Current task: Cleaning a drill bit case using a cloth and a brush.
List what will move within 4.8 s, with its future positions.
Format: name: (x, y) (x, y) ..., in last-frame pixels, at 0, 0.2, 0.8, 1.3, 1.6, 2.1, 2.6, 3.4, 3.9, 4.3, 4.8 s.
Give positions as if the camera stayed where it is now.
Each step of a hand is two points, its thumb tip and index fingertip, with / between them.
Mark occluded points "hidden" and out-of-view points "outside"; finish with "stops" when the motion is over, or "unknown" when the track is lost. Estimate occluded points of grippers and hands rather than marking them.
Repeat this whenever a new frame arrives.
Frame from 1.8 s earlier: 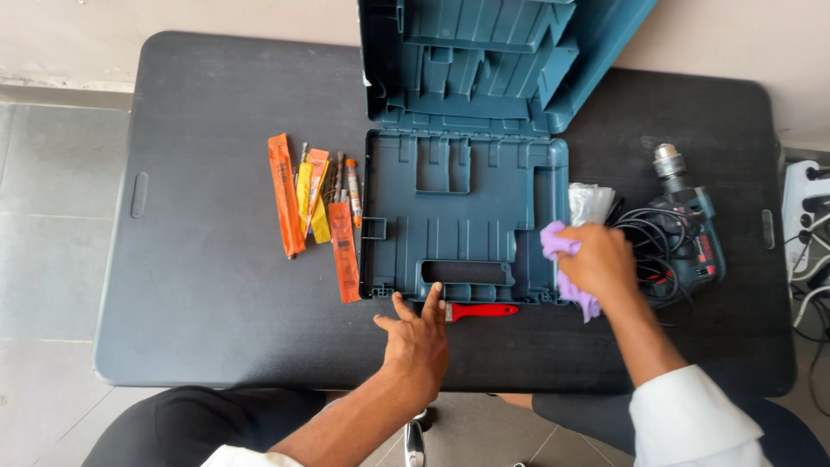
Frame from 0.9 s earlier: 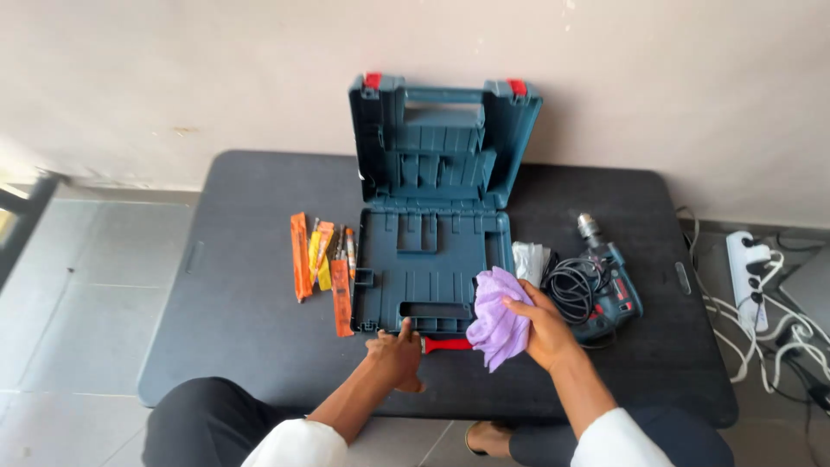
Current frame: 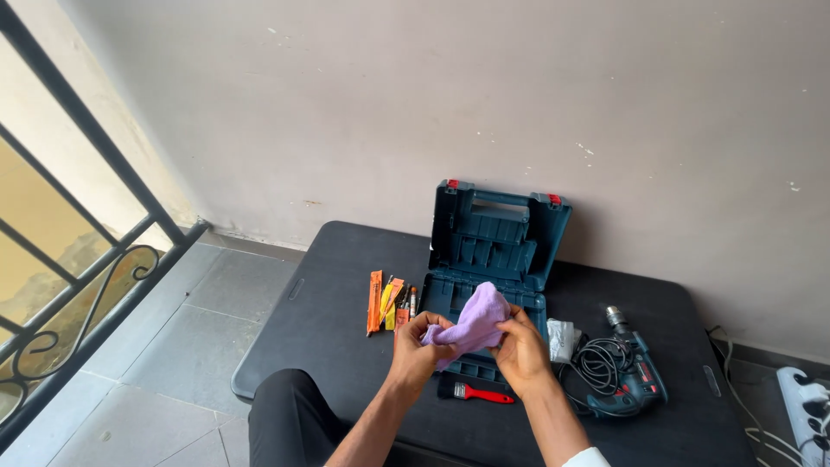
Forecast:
purple cloth: (472, 323) (448, 334) (382, 320) (347, 324) (336, 316) (335, 324) (334, 325) (341, 328) stops
left hand: (455, 351)/(450, 331) (430, 319)/(420, 306) (357, 306)/(358, 303) (317, 327)/(302, 305) (313, 320)/(294, 300) (348, 357)/(334, 336) (354, 354)/(337, 331) (446, 343)/(431, 311) (490, 255)/(475, 241) (494, 218)/(498, 194) (482, 220)/(495, 193)
right hand: (500, 318)/(493, 305) (471, 315)/(472, 307) (410, 308)/(409, 300) (371, 318)/(367, 301) (360, 315)/(358, 301) (354, 355)/(342, 330) (356, 352)/(342, 326) (483, 355)/(486, 344) (510, 388)/(512, 397) stops

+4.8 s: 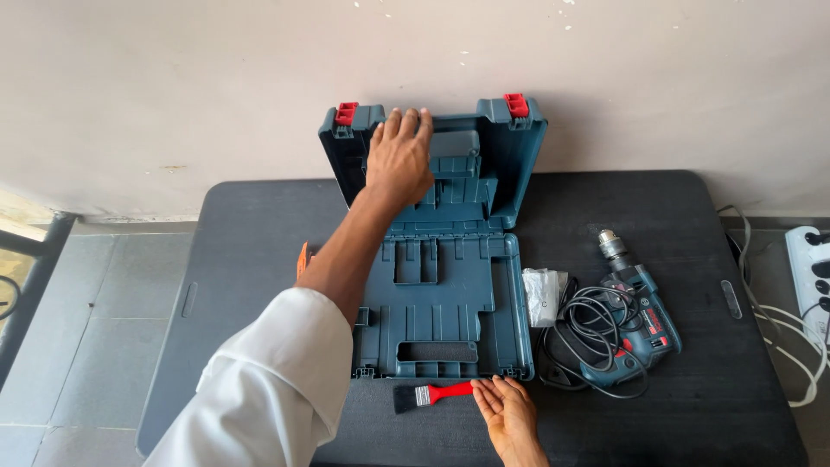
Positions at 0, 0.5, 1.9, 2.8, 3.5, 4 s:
teal plastic drill case: (441, 253) (444, 268) (438, 285) (436, 292) (434, 288) (431, 287)
red-handled paintbrush: (438, 393) (438, 393) (438, 393) (438, 393) (433, 382) (450, 427)
left hand: (412, 162)/(424, 110) (420, 226)/(420, 170) (334, 347)/(350, 354) (336, 357)/(353, 363) (404, 380)/(400, 375) (415, 347)/(417, 350)
right hand: (498, 376)/(497, 375) (519, 318)/(519, 323) (539, 353)/(534, 358) (540, 368)/(538, 366) (440, 405)/(439, 375) (464, 432)/(465, 410)

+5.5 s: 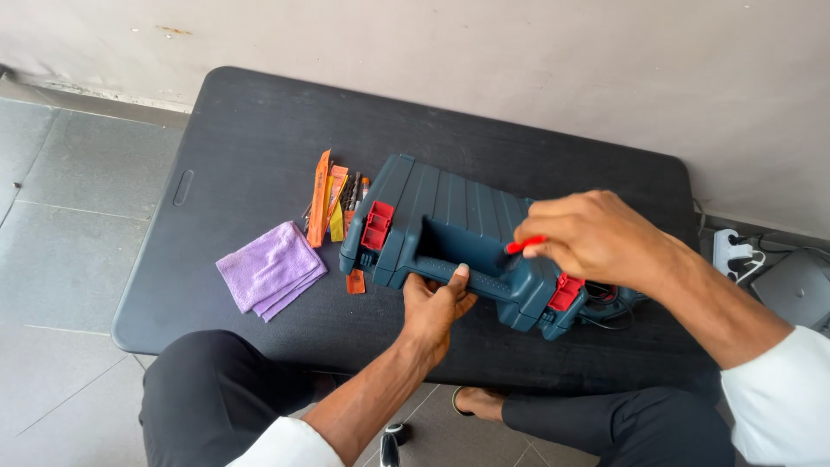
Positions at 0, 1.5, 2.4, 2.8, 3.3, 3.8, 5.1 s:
teal plastic drill case: (464, 240) (449, 234) (486, 215) (483, 215) (481, 213) (487, 211) (490, 190)
red-handled paintbrush: (521, 246) (505, 226) (559, 338) (558, 337) (581, 319) (615, 291) (618, 311)
left hand: (464, 267)/(455, 271) (453, 281)/(448, 283) (478, 224)/(473, 226) (475, 220)/(470, 223) (470, 220)/(460, 220) (472, 215)/(471, 217) (479, 181)/(475, 193)
right hand: (523, 253)/(520, 243) (509, 249)/(512, 239) (577, 322)/(583, 315) (573, 321)/(581, 310) (593, 327)/(602, 318) (623, 300)/(634, 287) (619, 303)/(630, 283)

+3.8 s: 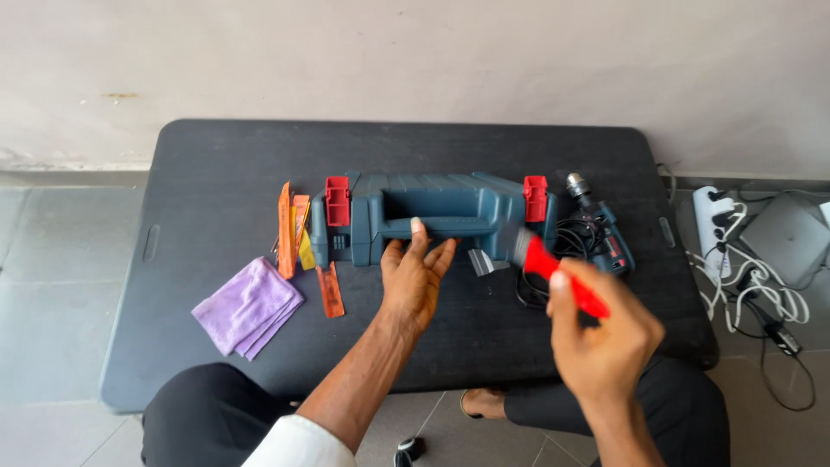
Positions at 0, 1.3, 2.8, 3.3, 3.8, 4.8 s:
teal plastic drill case: (433, 215) (435, 195) (430, 191) (428, 194) (431, 195) (436, 201)
red-handled paintbrush: (550, 269) (558, 288) (570, 296) (592, 229) (548, 233) (551, 192)
left hand: (416, 222)/(422, 224) (418, 188)/(422, 200) (416, 182)/(419, 192) (416, 186)/(420, 196) (417, 190)/(416, 199) (420, 195)/(424, 203)
right hand: (554, 275)/(562, 262) (552, 280)/(558, 258) (562, 292)/(565, 283) (599, 231)/(600, 218) (560, 235)/(560, 222) (561, 178)/(556, 177)

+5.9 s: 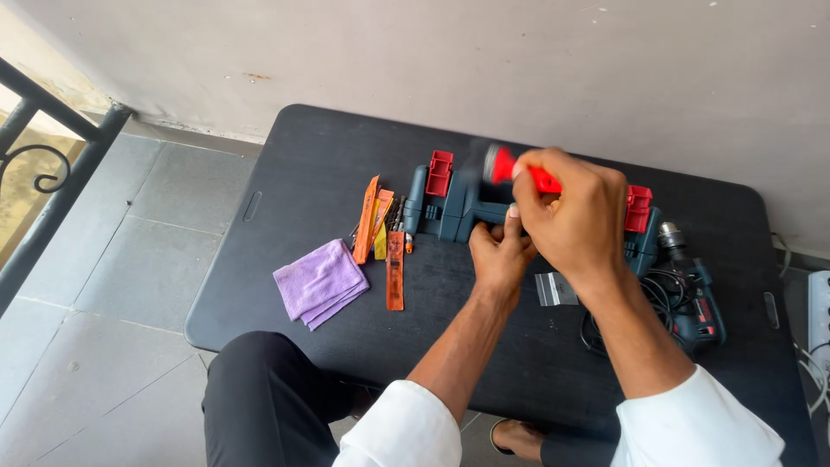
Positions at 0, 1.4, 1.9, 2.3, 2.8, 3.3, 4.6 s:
red-handled paintbrush: (516, 170) (435, 262) (440, 262) (468, 200) (474, 171) (469, 220) (469, 230)
left hand: (514, 206)/(515, 220) (515, 210)/(500, 210) (515, 211)/(507, 213) (514, 213)/(512, 215) (531, 225)/(514, 224) (528, 222)/(521, 222) (517, 212)/(508, 236)
right hand: (520, 167)/(523, 164) (436, 270)/(443, 254) (443, 265)/(446, 256) (484, 198)/(488, 189) (478, 179)/(487, 168) (481, 197)/(485, 200) (484, 244)/(489, 233)

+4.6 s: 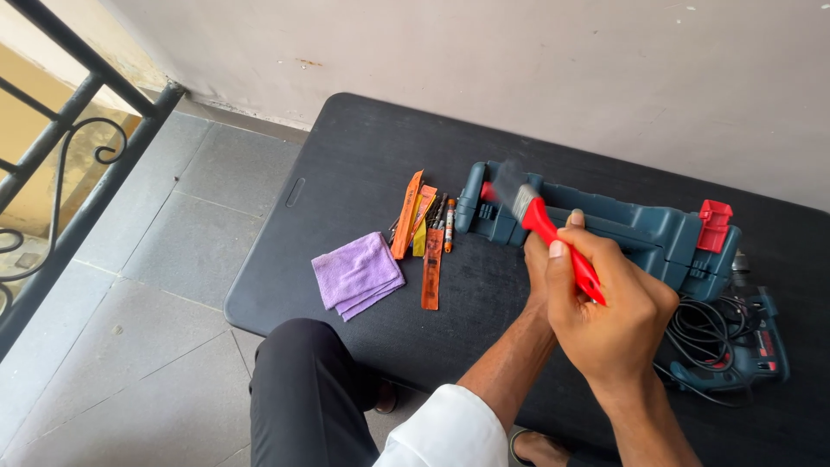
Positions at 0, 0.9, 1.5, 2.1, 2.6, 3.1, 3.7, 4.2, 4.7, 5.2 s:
teal plastic drill case: (599, 227) (591, 233) (586, 253) (577, 256) (530, 275) (529, 277) (526, 276) (524, 272) stops
red-handled paintbrush: (543, 227) (595, 174) (518, 195) (586, 183) (520, 240) (521, 185) (544, 207) (562, 227) (586, 238) (598, 264)
left hand: (583, 213)/(569, 238) (572, 225)/(567, 234) (569, 252)/(563, 269) (560, 267)/(553, 276) (510, 315)/(496, 324) (501, 321)/(479, 330) (498, 317)/(484, 333) (495, 315)/(478, 329) stops
right hand: (560, 243)/(566, 232) (613, 193)/(623, 177) (529, 185)/(524, 186) (595, 176)/(600, 169) (533, 224)/(526, 227) (526, 182)/(527, 180) (554, 201)/(554, 201) (571, 221)/(569, 222) (597, 232)/(593, 230) (615, 248)/(612, 250)

